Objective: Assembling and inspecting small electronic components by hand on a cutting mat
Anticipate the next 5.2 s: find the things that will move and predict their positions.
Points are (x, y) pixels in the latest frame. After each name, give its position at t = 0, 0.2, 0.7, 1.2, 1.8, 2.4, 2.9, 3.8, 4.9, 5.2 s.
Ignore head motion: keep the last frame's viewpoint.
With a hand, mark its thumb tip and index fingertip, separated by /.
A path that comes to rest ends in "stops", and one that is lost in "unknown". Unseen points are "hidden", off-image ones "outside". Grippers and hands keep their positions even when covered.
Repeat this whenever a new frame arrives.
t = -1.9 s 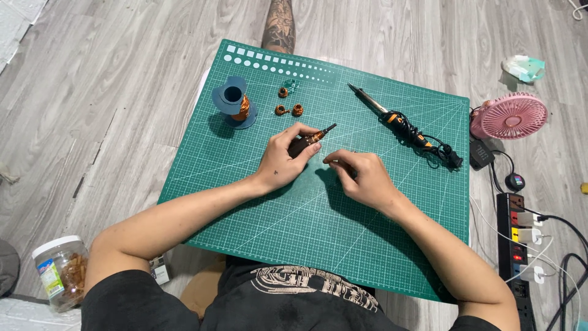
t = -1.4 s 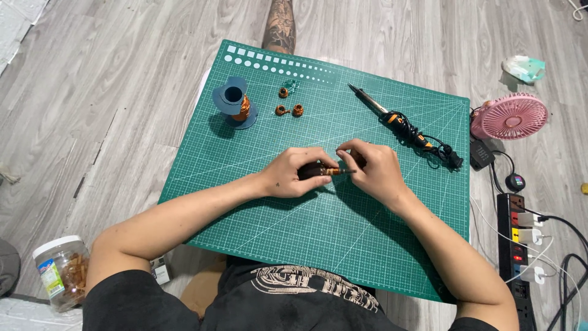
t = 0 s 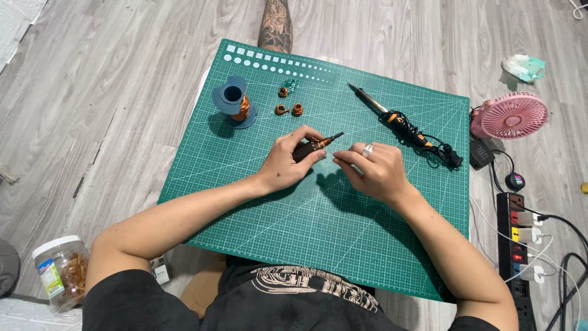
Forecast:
dark-handled screwdriver: (314, 146) (315, 145) (313, 145) (315, 148) (318, 157) (323, 172) (325, 171) (319, 159) (315, 148) (315, 148)
thin copper wire strand: (325, 144) (326, 144) (324, 144) (326, 147) (328, 157) (335, 170) (336, 169) (330, 157) (326, 144) (327, 144)
left hand: (324, 154)/(322, 140) (324, 153)/(324, 140) (323, 151)/(322, 140) (322, 153)/(323, 142) (323, 162)/(325, 153) (327, 183)/(333, 157) (331, 182)/(334, 160) (328, 168)/(332, 151) (323, 156)/(324, 142) (323, 155)/(324, 140)
right hand: (339, 154)/(341, 156) (338, 154)/(338, 158) (334, 161)/(332, 159) (329, 168)/(327, 161) (338, 162)/(339, 169) (342, 158)/(338, 158) (342, 157)/(339, 157) (335, 159)/(338, 162) (341, 158)/(336, 154) (340, 158)/(338, 156)

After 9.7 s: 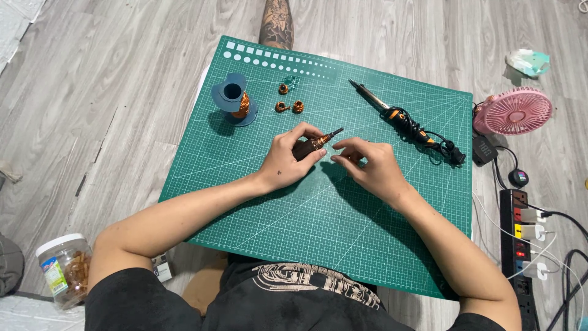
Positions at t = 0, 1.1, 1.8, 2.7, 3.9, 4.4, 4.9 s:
dark-handled screwdriver: (313, 144) (315, 145) (316, 147) (317, 147) (312, 141) (294, 116) (286, 106)
thin copper wire strand: (325, 140) (327, 143) (327, 145) (338, 164) (339, 155) (303, 111) (293, 100)
left hand: (322, 151)/(322, 138) (324, 153)/(323, 139) (325, 154)/(325, 142) (326, 154)/(326, 142) (319, 149)/(319, 134) (304, 122)/(300, 110) (294, 109)/(290, 97)
right hand: (338, 157)/(334, 145) (337, 155)/(332, 158) (330, 170)/(336, 160) (339, 174)/(332, 176) (359, 179)/(338, 169) (344, 157)/(322, 154) (328, 182)/(323, 180)

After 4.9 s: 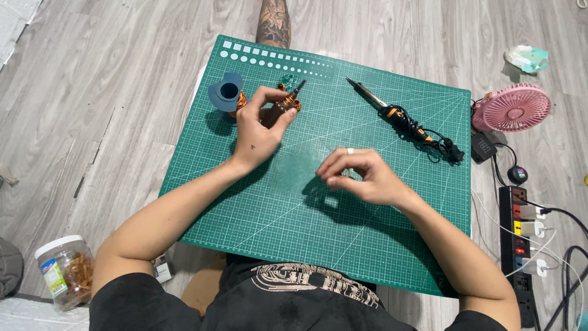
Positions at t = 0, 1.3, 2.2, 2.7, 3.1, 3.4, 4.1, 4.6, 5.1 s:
dark-handled screwdriver: (284, 105) (289, 109) (288, 107) (285, 104) (267, 96) (280, 103) (299, 119) (312, 130) (322, 142)
thin copper wire strand: (291, 98) (297, 104) (294, 101) (290, 99) (272, 88) (286, 97) (308, 113) (324, 131) (338, 140)
left hand: (292, 108)/(288, 96) (297, 115)/(292, 103) (295, 115)/(291, 103) (293, 111)/(288, 94) (275, 96)/(271, 87) (287, 107)/(285, 95) (309, 123)/(306, 109) (320, 142)/(323, 127) (323, 147)/(334, 142)
right hand: (326, 180)/(321, 179) (425, 206)/(450, 170) (577, 174)/(566, 186) unknown

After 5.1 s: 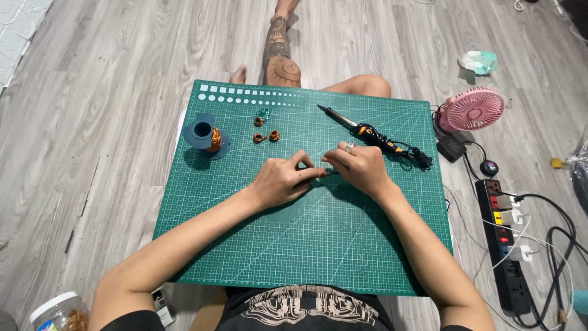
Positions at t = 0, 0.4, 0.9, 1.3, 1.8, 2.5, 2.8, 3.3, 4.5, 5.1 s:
dark-handled screwdriver: (310, 172) (309, 163) (305, 155) (317, 171) (317, 175) (315, 167) (316, 170) (308, 157) (319, 176) (309, 158)
thin copper wire strand: (324, 169) (316, 162) (313, 153) (326, 169) (325, 174) (324, 166) (325, 171) (316, 154) (326, 174) (315, 156)
left hand: (311, 177)/(321, 171) (310, 172)/(313, 153) (308, 163)/(311, 148) (318, 178)/(325, 162) (319, 184)/(326, 162) (318, 174)/(323, 159) (317, 180)/(321, 160) (311, 166)/(315, 150) (318, 181)/(325, 166) (311, 166)/(314, 150)
right hand: (328, 154)/(328, 155) (323, 152)/(327, 155) (327, 160)/(320, 158) (335, 158)/(333, 155) (330, 164)/(337, 172) (339, 160)/(331, 154) (333, 159)/(330, 159) (330, 164)/(325, 163) (334, 160)/(332, 158) (327, 167)/(322, 168)

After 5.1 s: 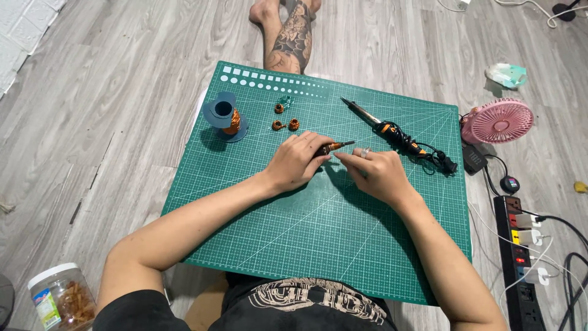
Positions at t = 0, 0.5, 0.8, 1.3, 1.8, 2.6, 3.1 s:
dark-handled screwdriver: (328, 148) (334, 168) (330, 157) (336, 170) (333, 168) (330, 160) (335, 169)
thin copper wire strand: (335, 146) (344, 170) (338, 155) (344, 170) (343, 168) (341, 160) (345, 169)
left hand: (329, 157)/(334, 141) (334, 178)/(341, 161) (332, 163)/(337, 148) (335, 174)/(342, 162) (334, 174)/(342, 158) (333, 169)/(339, 157) (333, 176)/(346, 161)
right hand: (347, 158)/(342, 159) (354, 150)/(355, 153) (344, 164)/(347, 166) (351, 156)/(352, 155) (347, 156)/(353, 158) (352, 153)/(351, 152) (348, 158)/(353, 161)

